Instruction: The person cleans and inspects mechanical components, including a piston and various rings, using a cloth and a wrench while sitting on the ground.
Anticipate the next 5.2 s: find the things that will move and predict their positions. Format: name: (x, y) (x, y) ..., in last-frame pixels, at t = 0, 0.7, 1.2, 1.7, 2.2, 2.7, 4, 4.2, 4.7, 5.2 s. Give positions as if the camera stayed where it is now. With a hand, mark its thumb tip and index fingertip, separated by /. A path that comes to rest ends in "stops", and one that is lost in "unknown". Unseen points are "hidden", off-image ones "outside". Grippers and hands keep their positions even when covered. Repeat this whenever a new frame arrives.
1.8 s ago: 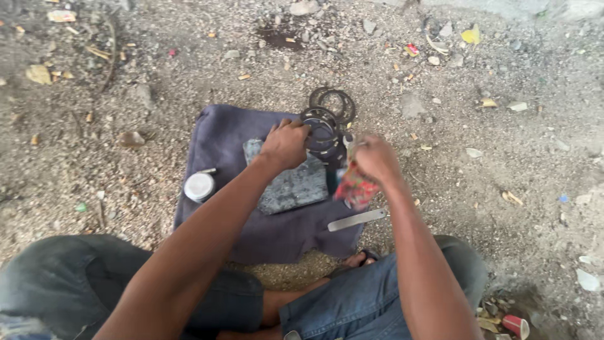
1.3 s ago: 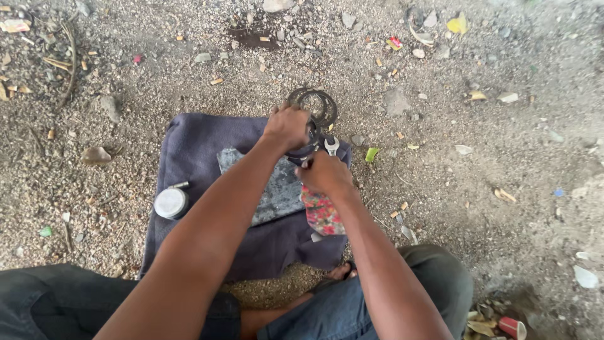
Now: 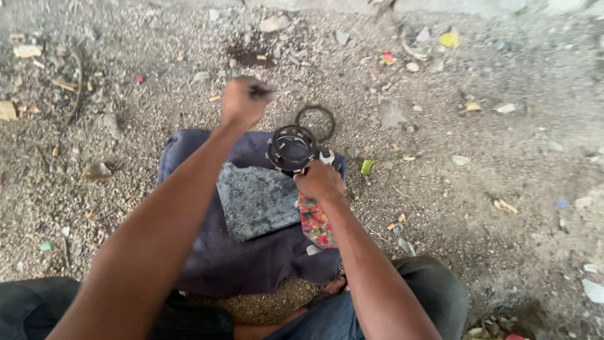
floral cloth rag: (317, 221) (239, 209) (194, 193) (160, 249) (161, 287) (178, 284) (248, 227) (253, 221) stops
black toothed clutch plate ring: (267, 92) (170, 158) (157, 167) (156, 168) (160, 167) (158, 171) (206, 197) (207, 199) (216, 207) (224, 199)
silver open-ended wrench: (327, 159) (327, 159) (327, 159) (327, 159) (327, 159) (327, 159) (327, 159) (327, 159) (332, 187) (349, 148)
left hand: (272, 95)/(271, 89) (148, 151)/(147, 142) (137, 158)/(132, 158) (141, 156)/(137, 153) (142, 156)/(138, 154) (144, 161)/(139, 159) (184, 183)/(185, 180) (190, 184)/(191, 181) (203, 191)/(203, 186) (203, 192)/(203, 187)
right hand: (295, 178)/(307, 173) (261, 213)/(280, 173) (240, 194)/(228, 167) (274, 208)/(271, 202) (229, 255)/(226, 252) (240, 246)/(243, 244) (316, 192)/(320, 177) (335, 210)/(355, 201) (330, 210)/(368, 179) (344, 171)/(339, 165)

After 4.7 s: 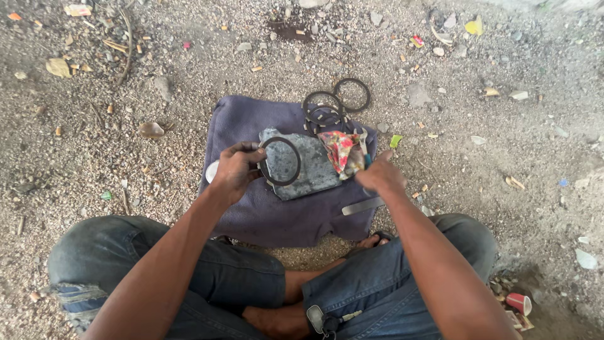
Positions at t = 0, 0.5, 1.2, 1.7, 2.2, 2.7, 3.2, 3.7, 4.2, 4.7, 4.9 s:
silver open-ended wrench: (365, 156) (386, 119) (375, 132) (343, 143) (331, 164) (336, 146) (323, 166) (324, 163) (326, 146) (323, 153) (324, 153)
left hand: (262, 151)/(261, 148) (262, 153)/(260, 149) (261, 157)/(258, 156) (275, 168)/(256, 147) (286, 186)/(255, 143) (284, 185)/(254, 141) stops
right hand: (360, 178)/(392, 155) (376, 142)/(372, 137) (350, 129)/(347, 118) (351, 139)/(333, 134) (333, 175)/(332, 164) (340, 164)/(333, 144) (333, 177)/(332, 176) (332, 172)/(336, 176) (332, 157)/(334, 159) (330, 166)/(332, 169) (332, 163)/(333, 165)

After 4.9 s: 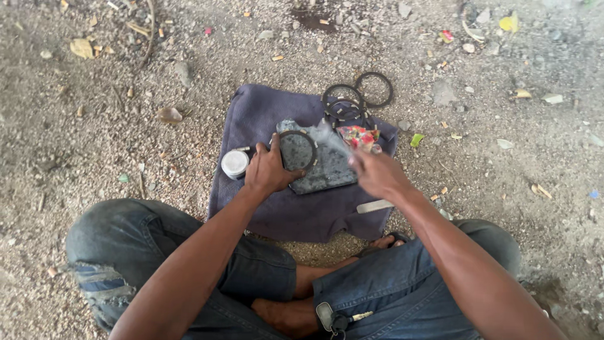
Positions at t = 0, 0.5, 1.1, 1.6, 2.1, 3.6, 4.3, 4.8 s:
silver open-ended wrench: (346, 150) (353, 138) (342, 165) (344, 156) (349, 141) (346, 150) (341, 166) (351, 147)
right hand: (353, 161)/(354, 163) (357, 151)/(359, 147) (359, 182)/(354, 169) (351, 167)/(353, 164) (353, 153)/(354, 153) (352, 163)/(354, 168) (347, 172)/(355, 180) (355, 156)/(361, 165)

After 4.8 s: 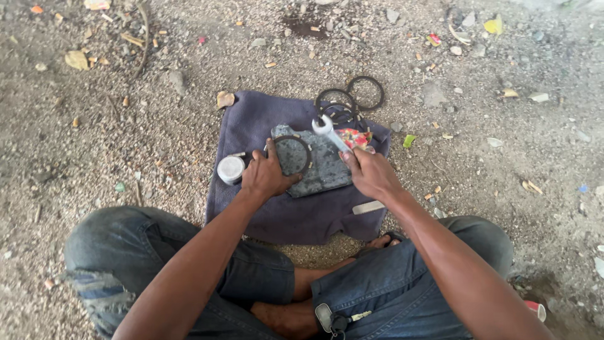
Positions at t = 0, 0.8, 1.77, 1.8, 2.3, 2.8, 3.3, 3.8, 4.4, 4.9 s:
silver open-ended wrench: (343, 148) (343, 148) (337, 166) (338, 168) (339, 161) (343, 143) (341, 159) (334, 172) (345, 159) (336, 174)
right hand: (348, 157)/(354, 166) (347, 157)/(351, 172) (340, 166)/(347, 173) (337, 171)/(346, 177) (346, 170)/(349, 176) (346, 154)/(345, 161) (344, 174)/(345, 176) (337, 181)/(345, 184) (349, 173)/(350, 178) (338, 182)/(345, 184)

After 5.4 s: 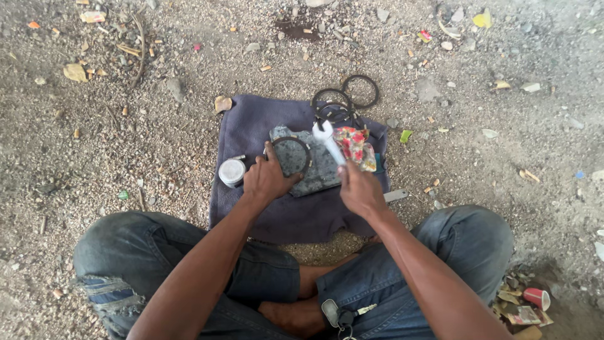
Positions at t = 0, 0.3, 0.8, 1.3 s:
silver open-ended wrench: (339, 157) (337, 167) (341, 153) (334, 172)

